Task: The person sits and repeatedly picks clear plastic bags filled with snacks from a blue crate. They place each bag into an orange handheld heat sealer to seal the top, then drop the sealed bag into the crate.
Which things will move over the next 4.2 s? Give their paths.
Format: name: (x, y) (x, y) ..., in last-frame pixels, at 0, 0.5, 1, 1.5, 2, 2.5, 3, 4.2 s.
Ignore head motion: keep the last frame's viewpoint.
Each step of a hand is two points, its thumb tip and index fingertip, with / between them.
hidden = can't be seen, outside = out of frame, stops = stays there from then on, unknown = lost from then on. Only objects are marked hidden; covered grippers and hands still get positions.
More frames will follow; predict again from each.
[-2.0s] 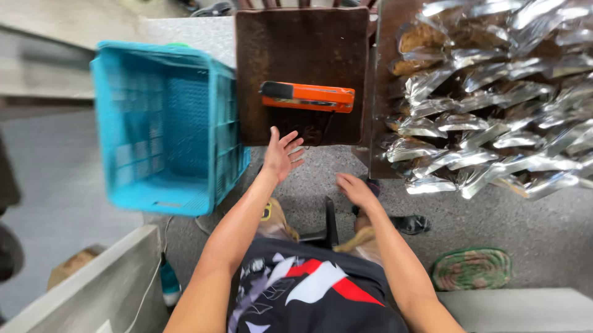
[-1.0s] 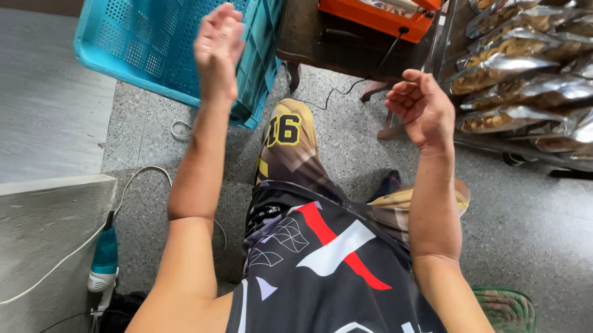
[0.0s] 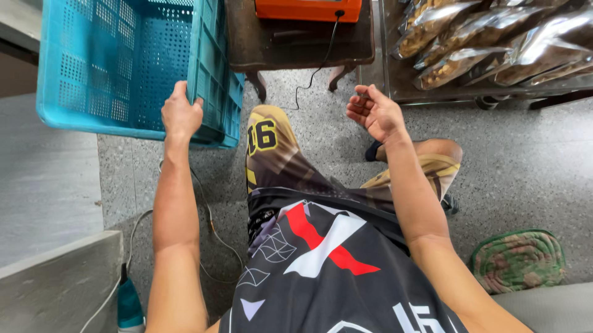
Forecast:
blue plastic crate: (134, 60) (123, 41) stops
dark wooden chair: (301, 23) (301, 23) (299, 5) (290, 11) (295, 29) (290, 40) (301, 42) (291, 41)
orange heat sealer: (308, 8) (308, 8) (308, 8) (300, 19) (306, 33) (300, 45) (311, 47) (303, 44)
clear snack bag: (452, 67) (452, 67) (452, 67) (452, 67) (452, 67) (452, 67) (452, 67) (326, 100)
left hand: (200, 99)/(189, 85) (224, 61)/(208, 43) (227, 29)/(222, 25) (222, 54)/(214, 43) (225, 69)/(217, 57) (225, 87)/(227, 72) (234, 85)/(229, 78) (310, 132)/(318, 101)
right hand: (375, 85)/(360, 89) (364, 62)/(350, 66) (384, 30)/(385, 28) (375, 51)/(373, 53) (369, 81)/(374, 72) (362, 98)/(369, 82) (377, 102)/(381, 84) (338, 56)/(333, 45)

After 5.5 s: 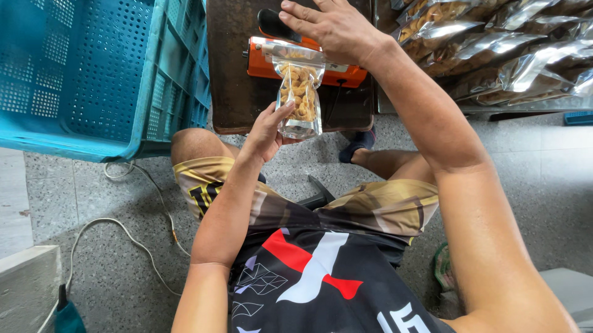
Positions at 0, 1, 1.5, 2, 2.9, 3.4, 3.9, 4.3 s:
clear snack bag: (299, 91) (296, 90) (294, 88) (292, 86) (297, 89) (325, 148) (343, 156) (340, 154)
left hand: (290, 103)/(296, 102) (289, 98)/(295, 98) (288, 98)/(294, 97) (288, 98)/(295, 96) (289, 102)/(296, 100) (287, 159)/(308, 150) (304, 172)/(321, 157) (311, 176)/(321, 159)
right hand: (320, 37)/(283, 14) (306, 29)/(268, 22) (296, 33)/(266, 25) (301, 32)/(264, 27) unknown

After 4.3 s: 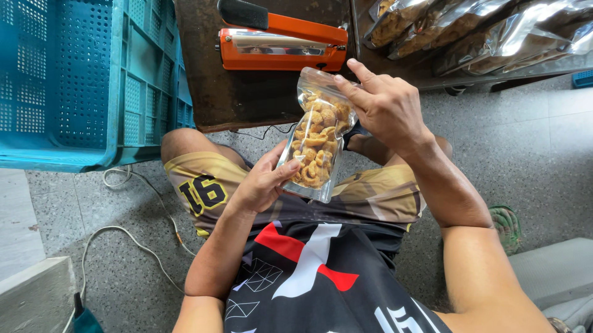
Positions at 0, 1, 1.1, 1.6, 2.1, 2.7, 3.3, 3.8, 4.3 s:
clear snack bag: (320, 135) (309, 127) (298, 121) (285, 77) (283, 77) (283, 77) (286, 80) (282, 95) (310, 143)
left hand: (296, 162)/(308, 144) (294, 156)/(298, 136) (286, 145)/(292, 130) (273, 87)/(285, 86) (273, 84)/(284, 83) (274, 85)/(283, 82) (276, 88)/(284, 85) (270, 113)/(280, 105) (266, 158)/(296, 148)
right hand: (349, 98)/(338, 80) (334, 77)/(330, 62) (333, 65)/(326, 46) unknown

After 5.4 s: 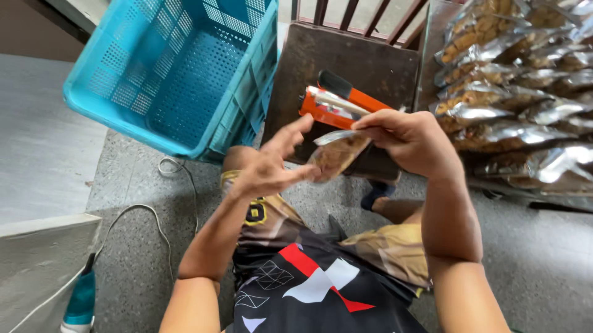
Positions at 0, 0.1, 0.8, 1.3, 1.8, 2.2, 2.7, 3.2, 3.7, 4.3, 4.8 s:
orange heat sealer: (350, 109) (350, 109) (350, 109) (350, 109) (350, 109) (350, 109) (349, 121) stops
clear snack bag: (337, 154) (311, 127) (216, 39) hidden hidden hidden hidden hidden hidden hidden hidden
clear snack bag: (473, 115) (473, 115) (473, 115) (473, 115) (449, 109) (418, 158) (333, 153) (342, 149) stops
left hand: (317, 177)/(314, 124) (295, 143)/(283, 85) (207, 5)/(205, 18) (240, 38)/(238, 39) (259, 7)/outside (400, 180)/(410, 123) (330, 152)/(337, 155) (338, 140)/(345, 143) stops
right hand: (367, 131)/(360, 121) (335, 111)/(324, 101) (351, 77)/(349, 58) (420, 93)/(424, 78) (467, 106)/(457, 97) (456, 132)/(439, 120) (372, 110)/(348, 85) (362, 109)/(336, 95) (346, 112)/(331, 98) (332, 103)/(341, 102) (334, 104)/(342, 102)

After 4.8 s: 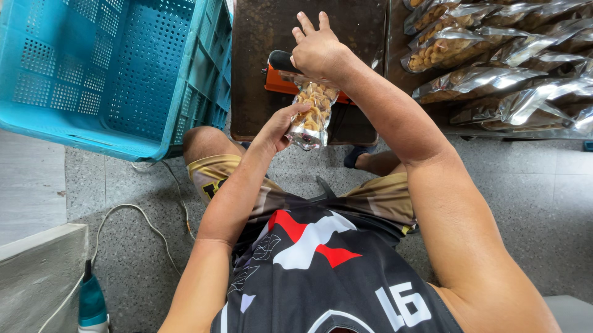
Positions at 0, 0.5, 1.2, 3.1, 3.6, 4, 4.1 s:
clear snack bag: (312, 111) (310, 113) (323, 131) (224, 117) (208, 47) (200, 18) (204, 13)
left hand: (308, 106)/(315, 108) (306, 106)/(315, 108) (308, 134)/(321, 129) (227, 127)/(190, 73) unknown
right hand: (296, 65)/(305, 61) (299, 64)/(301, 63) (358, 91)/(349, 67) (251, 73)/(234, 67) (193, 7)/outside (403, 67)/(408, 43) (435, 72)/(443, 50)

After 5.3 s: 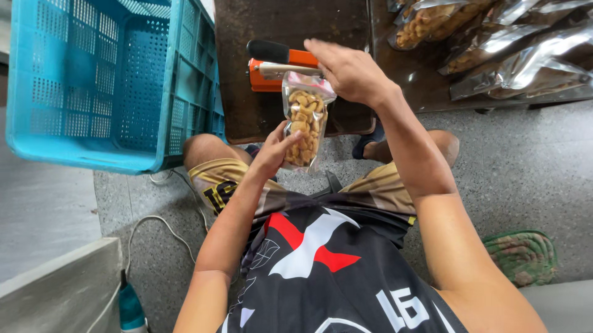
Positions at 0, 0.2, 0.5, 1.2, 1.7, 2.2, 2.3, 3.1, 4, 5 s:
clear snack bag: (305, 120) (299, 117) (300, 113) (300, 112) (300, 112) (299, 113) (297, 113) (302, 132) (316, 137) (130, 58)
left hand: (301, 133)/(303, 122) (294, 119)/(303, 119) (294, 109)/(306, 114) (294, 106)/(305, 112) (294, 105)/(305, 111) (291, 106)/(304, 113) (291, 107)/(304, 113) (293, 139)/(303, 134) (313, 162)/(313, 134) (116, 41)/(124, 44)
right hand: (319, 70)/(305, 46) (310, 73)/(287, 45) (306, 68)/(281, 56) (293, 74)/(277, 61) (288, 70)/(277, 61) (287, 75)/(277, 63) (287, 75)/(276, 63) (320, 94)/(314, 69) (337, 98)/(337, 85) (196, 55)/(183, 33)

